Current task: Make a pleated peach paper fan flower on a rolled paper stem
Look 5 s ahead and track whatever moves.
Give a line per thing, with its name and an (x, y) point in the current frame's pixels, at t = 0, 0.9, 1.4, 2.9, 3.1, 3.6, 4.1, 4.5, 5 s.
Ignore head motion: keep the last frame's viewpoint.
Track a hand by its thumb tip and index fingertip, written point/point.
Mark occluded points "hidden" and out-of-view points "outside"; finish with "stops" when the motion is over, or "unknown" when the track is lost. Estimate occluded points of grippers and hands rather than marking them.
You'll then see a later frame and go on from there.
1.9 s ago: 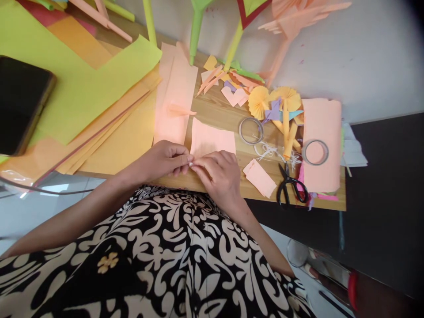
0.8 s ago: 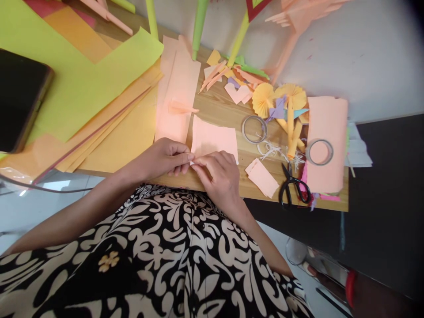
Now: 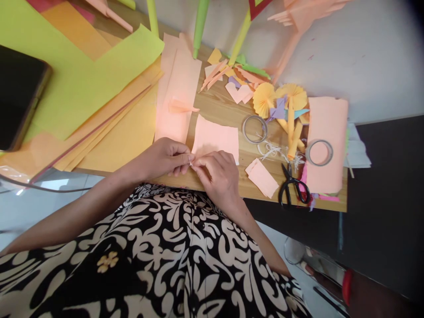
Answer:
creased peach paper rectangle: (216, 141) (217, 143) (215, 144) (250, 136) (252, 145) (248, 153) (247, 149) (241, 150) (228, 146)
white tape backing strip: hidden hidden hidden (241, 165) (242, 172) (238, 177) (237, 174) (233, 173) (219, 167)
left hand: (195, 158)/(183, 172) (196, 161)/(183, 172) (195, 158)/(184, 171) (207, 156)/(200, 164) (214, 166)/(208, 172) (207, 165)/(197, 173) (208, 164)/(201, 167) (204, 167)/(191, 172) (196, 160)/(183, 170)
right hand: (193, 162)/(194, 168) (194, 163)/(194, 167) (198, 166)/(196, 167) (251, 169)/(248, 165) (221, 169)/(217, 166) (211, 166)/(210, 172) (213, 164)/(213, 172) (218, 166)/(218, 173) (246, 176)/(243, 183)

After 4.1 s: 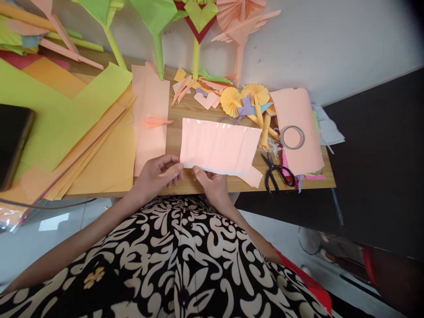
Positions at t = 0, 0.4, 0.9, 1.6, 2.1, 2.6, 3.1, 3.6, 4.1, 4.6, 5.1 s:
creased peach paper rectangle: (219, 148) (214, 149) (200, 149) (193, 150) (191, 153) (213, 153) (214, 157) (214, 160) (213, 158) (184, 144) (181, 144)
white tape backing strip: (215, 171) (213, 171) (198, 168) (189, 168) (189, 167) (214, 173) (214, 176) (214, 178) (213, 177) (197, 156) (196, 152)
left hand: (186, 167)/(182, 172) (184, 171)/(173, 178) (175, 166)/(165, 177) (165, 163)/(159, 171) (166, 164)/(160, 174) (184, 166)/(179, 175) (185, 171)/(177, 179) (186, 171)/(177, 180) (185, 170)/(175, 179) (182, 169)/(177, 176) (185, 175)/(181, 178)
right hand: (192, 166)/(195, 174) (198, 168)/(200, 174) (223, 171)/(224, 178) (216, 175)/(221, 184) (219, 172)/(220, 181) (194, 177)/(189, 171) (191, 176)/(185, 171) (191, 178)/(186, 172) (192, 177)/(187, 172) (201, 169)/(201, 182) (190, 174)/(188, 176)

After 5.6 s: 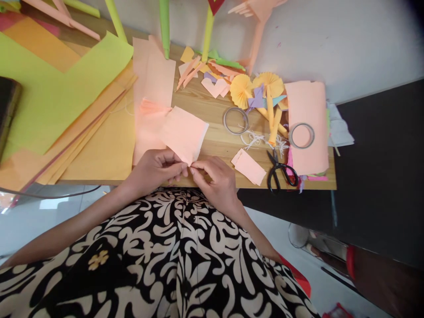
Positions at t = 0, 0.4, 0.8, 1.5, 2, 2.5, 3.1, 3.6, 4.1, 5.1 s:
creased peach paper rectangle: (184, 134) (184, 134) (185, 135) (200, 147) (196, 151) (196, 151) (196, 151) (196, 151) (204, 146) (195, 150)
fringed peach paper tassel with thin stem: (154, 107) (154, 107) (154, 107) (154, 107) (154, 107) (154, 107) (162, 109) (156, 103) (160, 106) (134, 136)
white tape backing strip: (201, 141) (201, 142) (202, 144) (236, 180) hidden hidden hidden hidden hidden hidden
long peach paper strip: (158, 90) (158, 90) (158, 90) (158, 90) (158, 90) (158, 90) (158, 90) (158, 90) (158, 120) (159, 111)
left hand: (188, 167)/(183, 174) (188, 168)/(183, 175) (190, 168)/(186, 174) (170, 164)/(161, 172) (170, 161)/(162, 173) (150, 131)/(154, 133) (157, 109)/(162, 112) (153, 104)/(156, 107) (159, 106)/(162, 110) (138, 139)/(140, 133)
right hand: (193, 167)/(190, 172) (195, 167)/(191, 172) (201, 169)/(195, 173) (259, 190)/(253, 193) (268, 225)/(260, 222) (245, 207)/(237, 203) (210, 148)/(200, 137) (208, 144)/(199, 133) (162, 134)/(160, 134) (210, 156)/(202, 141)

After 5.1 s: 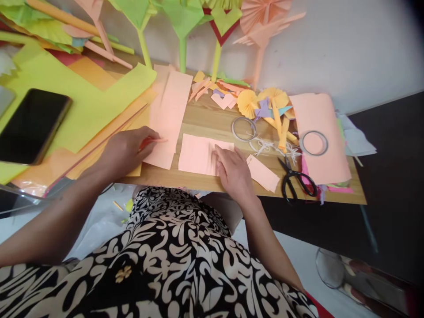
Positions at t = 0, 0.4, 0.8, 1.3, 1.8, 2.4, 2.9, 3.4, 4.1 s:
fringed peach paper tassel with thin stem: (151, 140) (163, 157) (171, 168) (170, 168) (172, 169) (176, 167) (172, 164) stops
left hand: (155, 143)/(156, 139) (173, 156)/(172, 159) (176, 164)/(179, 169) (177, 165)/(178, 169) (178, 164)/(175, 171) (176, 163)/(171, 173) (179, 161)/(177, 165) (176, 163)/(176, 166) (178, 164)/(184, 153)
right hand: (220, 160)/(212, 147) (226, 163)/(217, 148) (226, 164)/(217, 150) (224, 164)/(213, 153) (224, 164)/(213, 155) (235, 170)/(222, 159) (224, 187)/(228, 169) (192, 167)/(186, 150) (204, 165)/(190, 145)

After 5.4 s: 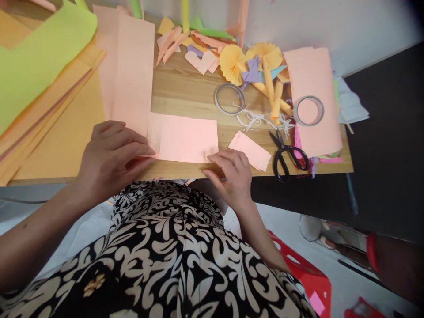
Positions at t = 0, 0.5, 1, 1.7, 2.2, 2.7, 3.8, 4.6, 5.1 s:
creased peach paper rectangle: (184, 139) (183, 138) (181, 140) (181, 141) (183, 139) (181, 138) (182, 138) (178, 133) (176, 129)
fringed peach paper tassel with thin stem: (146, 156) (145, 159) (145, 158) (140, 158) (137, 157) (134, 152) (134, 154) (145, 158) (144, 155)
left hand: (153, 155)/(152, 157) (151, 153)/(153, 160) (150, 157)/(148, 159) (149, 156)/(148, 159) (150, 150)/(146, 159) (151, 148)/(145, 158) (150, 151)/(146, 159) (147, 152)/(147, 161) (144, 152)/(151, 158)
right hand: (206, 168)/(207, 158) (209, 160)/(204, 159) (215, 160)/(211, 160) (215, 163)/(213, 165) (215, 162)/(214, 164) (213, 159)/(215, 165) (224, 166)/(217, 153) (153, 157)/(150, 158) (153, 154)/(149, 155)

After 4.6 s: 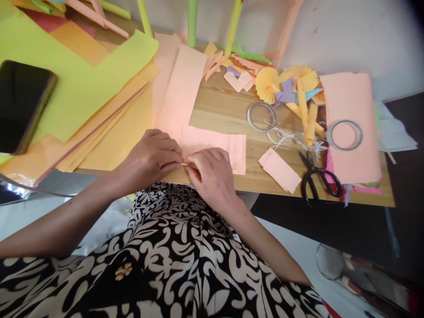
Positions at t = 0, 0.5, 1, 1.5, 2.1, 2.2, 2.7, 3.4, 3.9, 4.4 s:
creased peach paper rectangle: (213, 144) (213, 141) (211, 146) (210, 154) (209, 154) (210, 154) (212, 156) (209, 153) (210, 154) (208, 158)
left hand: (184, 159)/(179, 166) (183, 158)/(184, 164) (181, 163)/(189, 162) (180, 163)/(194, 148) (175, 164)/(173, 168) (176, 162)/(173, 168) (176, 162)/(173, 167) (176, 161)/(173, 166) (176, 162)/(173, 167) (172, 169)/(172, 173)
right hand: (187, 163)/(184, 164) (188, 161)/(184, 161) (188, 162)/(185, 159) (207, 174)/(210, 159) (230, 179)/(230, 169) (231, 179)/(230, 169) (200, 204)/(186, 199) (199, 198)/(192, 182) (240, 197)/(236, 182) (226, 190)/(222, 181)

